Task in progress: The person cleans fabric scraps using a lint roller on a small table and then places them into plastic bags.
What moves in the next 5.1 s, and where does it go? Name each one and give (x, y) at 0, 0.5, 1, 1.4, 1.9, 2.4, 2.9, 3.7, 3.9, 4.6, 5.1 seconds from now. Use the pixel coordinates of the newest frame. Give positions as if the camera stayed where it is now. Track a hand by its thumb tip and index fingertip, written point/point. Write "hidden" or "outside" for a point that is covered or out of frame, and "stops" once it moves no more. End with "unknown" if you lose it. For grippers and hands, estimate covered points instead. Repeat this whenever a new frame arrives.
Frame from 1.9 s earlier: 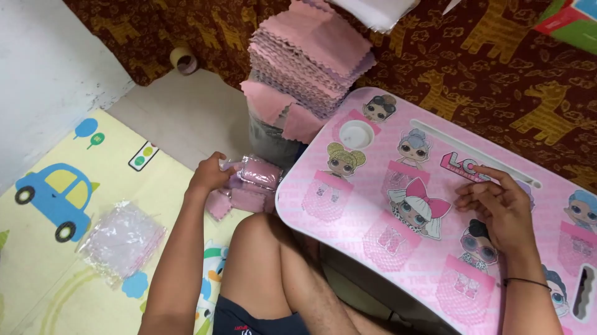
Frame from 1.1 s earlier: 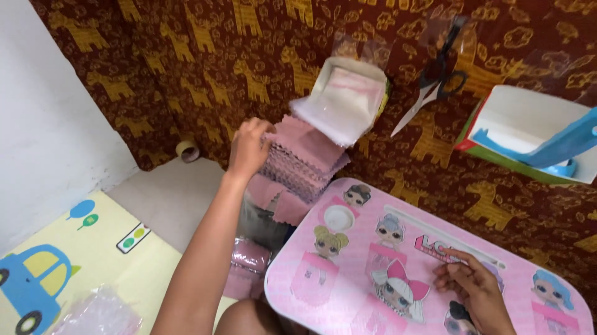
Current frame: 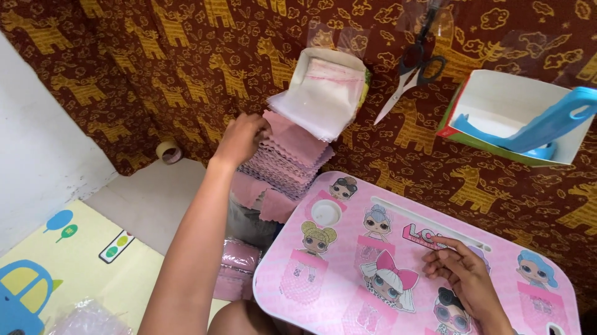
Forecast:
pink and grey zigzag-edged cloth: (295, 138) (325, 172) (411, 289) (406, 303) (409, 301) (412, 303) (412, 290) stops
blue lint roller: (527, 135) (527, 135) (527, 135) (527, 135) (527, 135) (527, 135) (527, 135) (539, 160) (489, 263) (477, 290) (376, 264)
left hand: (263, 136)/(267, 136) (315, 162)/(314, 162) (386, 279)/(393, 268) (377, 275)/(392, 291) (392, 250)/(395, 236) (394, 269)/(405, 241) (386, 244)/(393, 231) (378, 225)/(386, 226) (378, 223)/(386, 225) (377, 219)/(390, 225) (368, 215)/(389, 213)
right hand: (443, 254)/(432, 239) (442, 253)/(433, 237) (455, 256)/(443, 240) (453, 280)/(439, 262) (446, 272)/(439, 273) (457, 270)/(446, 266) (508, 220)/(494, 202) outside (536, 290)/(545, 269) (502, 283)/(511, 291) (395, 261)/(393, 261)

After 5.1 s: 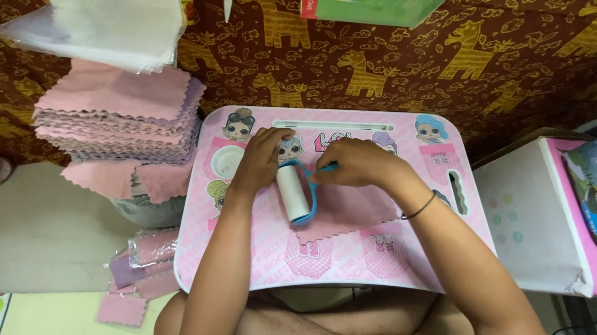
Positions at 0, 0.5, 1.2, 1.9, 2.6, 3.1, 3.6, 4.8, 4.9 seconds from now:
blue lint roller: (303, 188) (383, 167) (398, 194) (335, 210) (408, 201) (311, 230) (403, 214) (374, 168) (378, 179)
left hand: (276, 142)/(296, 131) (305, 176)/(304, 146) (304, 181)/(301, 150) (298, 161)/(300, 151) (303, 184)/(302, 155) (301, 172)/(300, 156) (303, 179)/(302, 157) stops
right hand: (318, 179)/(317, 179) (401, 158)/(404, 163) (422, 200)/(417, 186) (355, 213)/(349, 202) (433, 208)/(428, 189) (330, 232)/(324, 223) (428, 218)/(421, 211) (386, 207)/(380, 178) (392, 215)/(385, 188)

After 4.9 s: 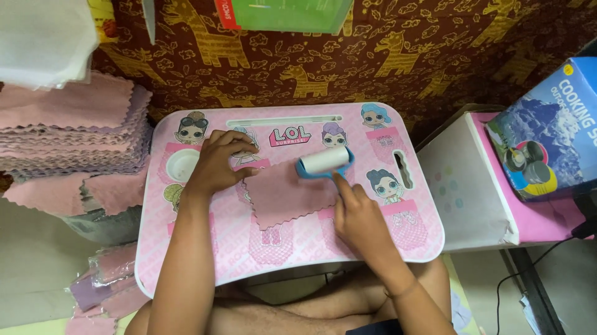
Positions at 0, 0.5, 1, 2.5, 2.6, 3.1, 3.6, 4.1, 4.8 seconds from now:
blue lint roller: (327, 167) (329, 168) (352, 195) (295, 158) (297, 165) (305, 208) (253, 166) (256, 171) (285, 211)
left hand: (259, 172)/(258, 154) (259, 172)/(257, 153) (259, 172)/(258, 154) (258, 171)/(257, 152) (258, 172)/(257, 153) (256, 174)/(256, 152) (221, 131)/(242, 132) (228, 135)/(241, 140) (229, 134)/(242, 140)
right hand: (341, 198)/(333, 174) (345, 185)/(334, 171) (374, 217)/(360, 201) (311, 186)/(302, 162) (311, 195)/(303, 170) (334, 238)/(316, 205) (275, 195)/(260, 172) (279, 204)/(264, 170) (310, 247)/(295, 209)

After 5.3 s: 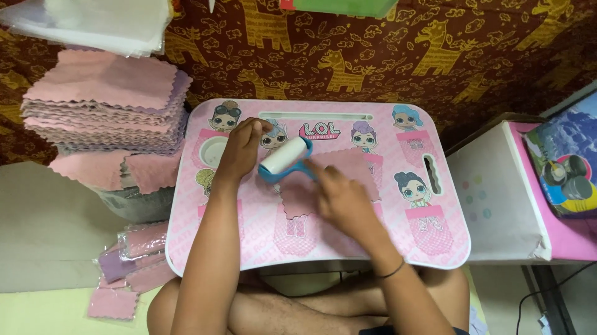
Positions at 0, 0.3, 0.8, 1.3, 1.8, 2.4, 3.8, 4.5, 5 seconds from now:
blue lint roller: (290, 162) (324, 160) (320, 166) (389, 169) (317, 197) (401, 181) (361, 155) (378, 200) (324, 157)
left hand: (256, 122)/(274, 130) (275, 156)/(283, 139) (275, 163)/(285, 145) (279, 158)/(287, 146) (287, 165)/(288, 145) (289, 166)/(290, 145) (286, 168)/(288, 147) stops
right hand: (319, 188)/(304, 164) (360, 166)/(343, 149) (350, 166)/(328, 151) (423, 170)/(404, 155) (350, 194)/(327, 182) (436, 185)/(415, 169) (376, 177)/(372, 159) (402, 217)/(395, 195) (344, 181)/(340, 154)

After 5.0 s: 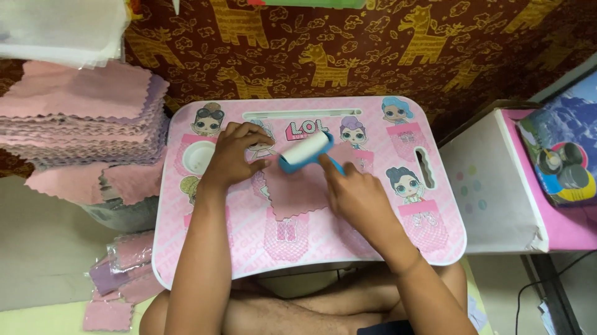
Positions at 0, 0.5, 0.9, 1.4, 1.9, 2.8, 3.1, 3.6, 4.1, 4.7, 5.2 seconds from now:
pink and grey zigzag-edged cloth: (306, 186) (306, 186) (306, 186) (306, 186) (306, 186) (306, 186) (306, 186) (306, 186) (316, 168) (307, 165) (307, 158)
blue lint roller: (310, 154) (329, 206) (271, 157) (283, 174) (294, 181) (311, 181) (376, 201) (311, 167) (394, 147) (336, 146) (385, 124)
left hand: (269, 166)/(273, 145) (268, 167)/(273, 145) (247, 126)/(262, 129) (266, 145)/(268, 141) (270, 163)/(271, 145) (271, 158)/(271, 146) (271, 158)/(271, 145) (270, 158)/(270, 147) (269, 155)/(267, 144) (267, 149)/(268, 142) (251, 135)/(262, 135)
right hand: (332, 179)/(326, 150) (359, 225)/(345, 196) (301, 178)/(286, 158) (309, 197)/(297, 176) (317, 209)/(306, 178) (343, 195)/(327, 177) (413, 213)/(392, 193) (339, 170)/(324, 158) (447, 156)/(414, 137) (367, 143)/(348, 135) (409, 141)/(396, 126)

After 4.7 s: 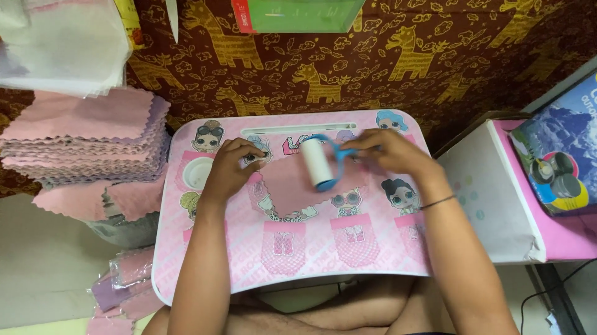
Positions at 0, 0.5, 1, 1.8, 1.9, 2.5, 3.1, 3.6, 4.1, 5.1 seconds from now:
pink and grey zigzag-edged cloth: (300, 180) (300, 172) (285, 178) (294, 188) (297, 211) (303, 216) stops
blue lint roller: (327, 161) (375, 138) (372, 136) (372, 136) (372, 136) (366, 139) (330, 198) (263, 203) (365, 190) (273, 231)
left hand: (263, 164)/(265, 158) (249, 151)/(258, 151) (244, 150)/(255, 151) (243, 149)/(255, 149) (245, 149)/(256, 149) (272, 191)/(270, 165) (266, 163)/(268, 162) (245, 149)/(265, 160) (267, 169)/(268, 162) (267, 192)/(272, 163)
right hand: (360, 156)/(341, 149) (402, 154)/(388, 140) (301, 165)/(280, 150) (316, 198)/(306, 199) (315, 247)/(305, 221) (392, 149)/(391, 140) (352, 191)/(359, 193) (285, 195)/(293, 199) (389, 182)/(396, 189) (292, 224)/(300, 224)

